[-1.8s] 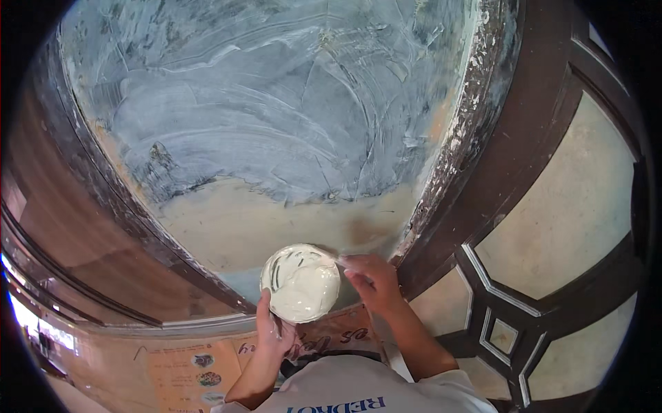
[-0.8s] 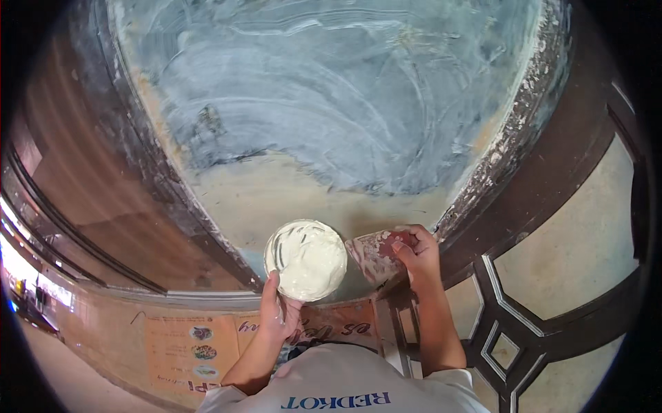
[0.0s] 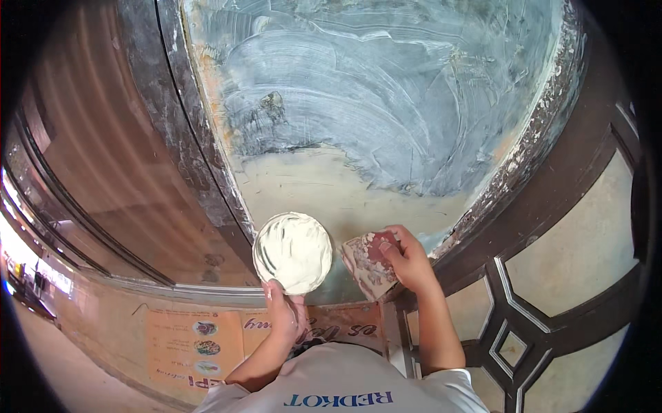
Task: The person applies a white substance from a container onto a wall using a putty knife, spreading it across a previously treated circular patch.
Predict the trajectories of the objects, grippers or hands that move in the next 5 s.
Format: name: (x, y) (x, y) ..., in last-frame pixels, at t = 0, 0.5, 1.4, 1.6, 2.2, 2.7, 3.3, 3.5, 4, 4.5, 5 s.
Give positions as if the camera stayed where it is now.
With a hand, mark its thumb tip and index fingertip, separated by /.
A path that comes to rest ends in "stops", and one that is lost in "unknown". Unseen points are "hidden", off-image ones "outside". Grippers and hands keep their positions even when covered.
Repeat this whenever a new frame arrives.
round container of white putty: (293, 254) (313, 266) (307, 270) (318, 271) (312, 275) (308, 272) (283, 272) (276, 273) (266, 277) (273, 282) (287, 282)
red putty scraper: (371, 261) (370, 255) (372, 260) (391, 239) (396, 213) (377, 209) (398, 214) (389, 211) (392, 219) (373, 201) (414, 217)
left hand: (269, 277)/(273, 260) (275, 278)/(288, 261) (271, 280)/(288, 263) (278, 279)/(295, 264) (277, 283)/(292, 268) (272, 277)/(288, 263) (247, 276)/(264, 263) (240, 275)/(259, 262) (231, 277)/(252, 266) (237, 280)/(259, 270) (251, 283)/(269, 271)
right hand: (382, 244)/(381, 233) (378, 239)/(374, 230) (388, 262)/(392, 251) (400, 243)/(403, 241) (407, 215)/(408, 211) (390, 213)/(392, 213) (408, 219)/(413, 213) (399, 215)/(406, 208) (398, 225)/(403, 218) (383, 207)/(390, 199) (422, 224)/(426, 213)

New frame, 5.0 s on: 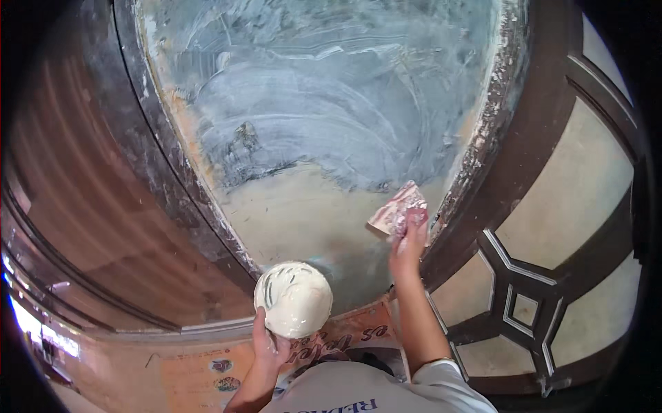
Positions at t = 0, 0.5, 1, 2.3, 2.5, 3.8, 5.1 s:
round container of white putty: (293, 299) (319, 287) (322, 287) (320, 290) (314, 291) (339, 286) (349, 269)
red putty scraper: (399, 212) (370, 264) (374, 262) (393, 211) (395, 207) (421, 219) (402, 242)
left hand: (259, 308)/(274, 293) (286, 300)/(298, 286) (290, 302)/(301, 285) (289, 303)/(300, 289) (283, 303)/(295, 289) (309, 295)/(321, 282) (325, 287)/(330, 272)
right hand: (408, 217)/(410, 206) (377, 257)/(374, 233) (387, 258)/(388, 249) (403, 207)/(409, 204) (404, 204)/(409, 205) (432, 218)/(432, 218) (409, 240)/(415, 228)

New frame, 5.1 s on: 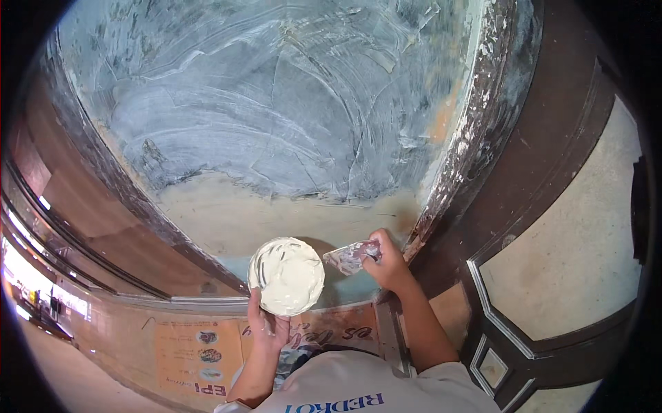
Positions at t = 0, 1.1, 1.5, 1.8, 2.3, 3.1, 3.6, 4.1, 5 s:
round container of white putty: (286, 276) (252, 293) (257, 292) (260, 290) (264, 293) (282, 293) (292, 295) (310, 293) (289, 276)
red putty scraper: (352, 257) (333, 221) (358, 221) (365, 218) (380, 229) (360, 233) (398, 227) (365, 228) (349, 267)
left hand: (253, 289)/(268, 274) (220, 299)/(237, 287) (224, 295)/(242, 284) (228, 295)/(246, 284) (232, 298)/(249, 286) (249, 300)/(265, 288) (259, 303)/(276, 291) (275, 300)/(292, 288) (257, 290)/(269, 276)
right hand: (361, 256)/(371, 243) (340, 220)/(355, 217) (368, 222)/(379, 220) (372, 219)/(381, 218) (384, 229)/(393, 226) (368, 232)/(376, 227) (406, 231)/(410, 227) (375, 232)/(383, 223) (358, 250)/(352, 232)

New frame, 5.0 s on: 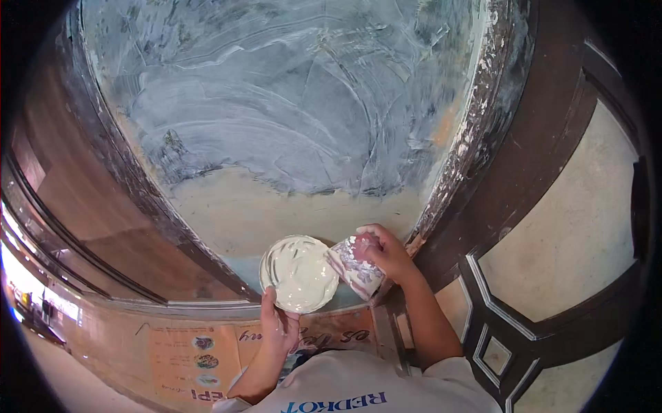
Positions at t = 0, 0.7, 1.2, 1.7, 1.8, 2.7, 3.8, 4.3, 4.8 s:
round container of white putty: (299, 274) (253, 275) (249, 282) (269, 282) (273, 283) (308, 280) (305, 267) (296, 282) (284, 288)
red putty scraper: (358, 263) (316, 272) (345, 256) (374, 218) (380, 216) (388, 214) (370, 263) (351, 253) (382, 220)
left hand: (268, 287)/(279, 274) (222, 283)/(240, 271) (216, 284)/(235, 274) (235, 286)/(252, 276) (239, 287)/(256, 277) (274, 287)/(289, 276) (273, 282)/(284, 268) (262, 288)/(279, 276) (249, 289)/(266, 279)
right hand: (366, 247)/(360, 230) (326, 275)/(331, 260) (356, 258)/(357, 255) (386, 219)/(390, 222) (391, 216)/(394, 219) (401, 221)/(403, 219) (385, 255)/(381, 243) (368, 251)/(371, 242) (391, 222)/(392, 220)

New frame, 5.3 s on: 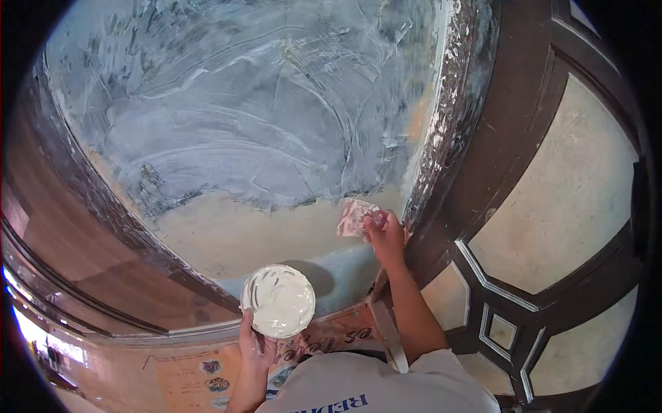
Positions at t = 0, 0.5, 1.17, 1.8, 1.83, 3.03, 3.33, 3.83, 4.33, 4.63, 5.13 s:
round container of white putty: (278, 301) (297, 296) (318, 291) (303, 277) (301, 278) (211, 291) (221, 295) (256, 308) (252, 304) (249, 302) (226, 307)
red putty scraper: (360, 218) (373, 211) (371, 216) (346, 262) (342, 265) (277, 302) (278, 306) (243, 297) (248, 286) (242, 291) (251, 293)
left hand: (246, 311)/(259, 297) (263, 306)/(276, 294) (286, 303)/(299, 290) (268, 297)/(282, 279) (266, 297)/(281, 279) (193, 324)/(196, 300) (202, 331)/(207, 305) (225, 316)/(236, 300) (220, 311)/(235, 299) (216, 309)/(235, 297) (186, 317)/(216, 290)
right hand: (367, 220)/(377, 215) (383, 209)/(385, 208) (385, 218)/(388, 215) (347, 263)/(350, 229) (342, 267)/(344, 233) (287, 284)/(278, 274) (285, 289)/(280, 279) (257, 299)/(258, 289) (256, 283)/(256, 273) (266, 292)/(262, 281) (275, 305)/(265, 293)

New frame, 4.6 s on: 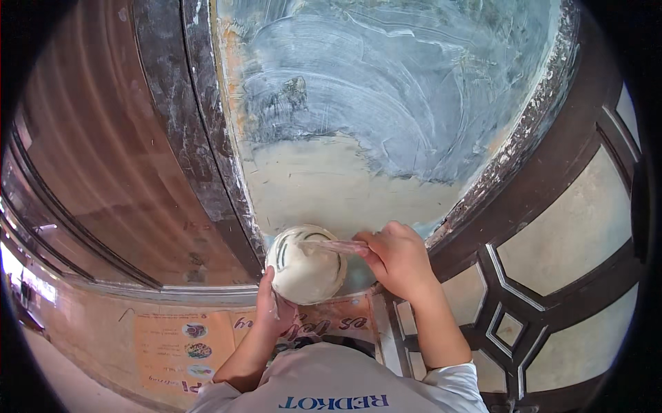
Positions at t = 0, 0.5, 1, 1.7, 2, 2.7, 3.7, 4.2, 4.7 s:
round container of white putty: (306, 264) (295, 264) (291, 268) (300, 271) (305, 268) (312, 248) (337, 253) (329, 254) (322, 247)
red putty scraper: (335, 247) (338, 251) (326, 255) (365, 247) (378, 240) (373, 242) (363, 246) (369, 231) (382, 220)
left hand: (268, 267)/(288, 257) (245, 270)/(281, 245) (261, 263)/(292, 245) (262, 263)/(293, 242) (262, 261)/(293, 237) (266, 247)/(298, 219) (289, 248)/(327, 222) (276, 251)/(315, 225) (271, 244)/(314, 217)
right hand: (365, 250)/(362, 239) (361, 266)/(355, 252) (350, 278)/(339, 262) (376, 231)/(373, 222) (388, 232)/(386, 221) (392, 254)/(376, 256) (368, 235)/(361, 212) (377, 205)/(367, 188) (390, 219)/(397, 204)

